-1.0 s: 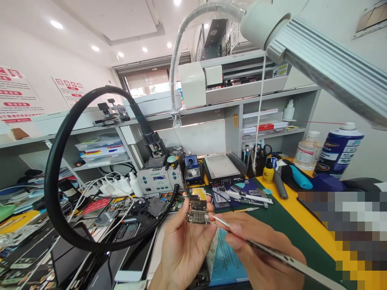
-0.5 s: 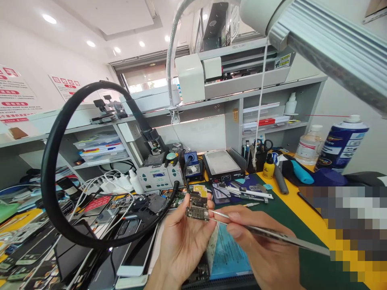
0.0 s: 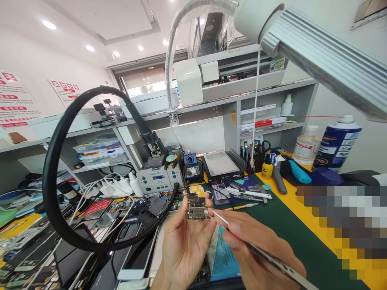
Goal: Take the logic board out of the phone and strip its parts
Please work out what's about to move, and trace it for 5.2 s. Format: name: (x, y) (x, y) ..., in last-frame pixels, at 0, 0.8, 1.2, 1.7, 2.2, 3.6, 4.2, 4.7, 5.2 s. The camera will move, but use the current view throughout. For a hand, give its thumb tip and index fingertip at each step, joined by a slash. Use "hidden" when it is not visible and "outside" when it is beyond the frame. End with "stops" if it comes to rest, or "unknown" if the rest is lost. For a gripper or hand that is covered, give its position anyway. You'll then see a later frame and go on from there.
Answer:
phone logic board: (197, 205) (198, 207) (198, 205) (198, 206) (198, 209) (196, 205) (202, 206) (202, 206) (204, 208)
metal tweezers: (269, 258) (278, 255) (282, 250) (272, 230) (268, 227) (260, 215) (255, 204) (256, 199) (256, 205)
left hand: (190, 202)/(206, 194) (191, 197)/(202, 196) (191, 197)/(204, 194) (191, 197)/(207, 195) (191, 200)/(207, 195) (189, 198)/(200, 184) (194, 200)/(202, 185) (195, 200)/(201, 185) (198, 201)/(206, 192)
right hand: (228, 235)/(228, 228) (224, 234)/(219, 227) (226, 232)/(222, 224) (227, 224)/(226, 214) (228, 223)/(227, 214) (261, 224)/(283, 233) (252, 195)/(256, 201) (247, 198)/(247, 201) (264, 206)/(264, 202)

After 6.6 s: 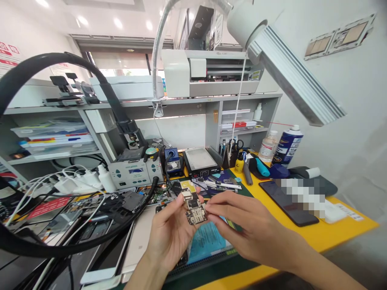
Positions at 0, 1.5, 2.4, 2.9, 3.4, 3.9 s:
left hand: (186, 196)/(193, 186) (188, 197)/(197, 191) (189, 198)/(198, 194) (192, 199)/(200, 193) (191, 197)/(199, 194) (191, 198)/(199, 188)
right hand: (216, 220)/(197, 215) (218, 228)/(210, 224) (221, 225)/(209, 224) (215, 228)/(209, 226) (215, 220)/(208, 214) (214, 219)/(210, 211)

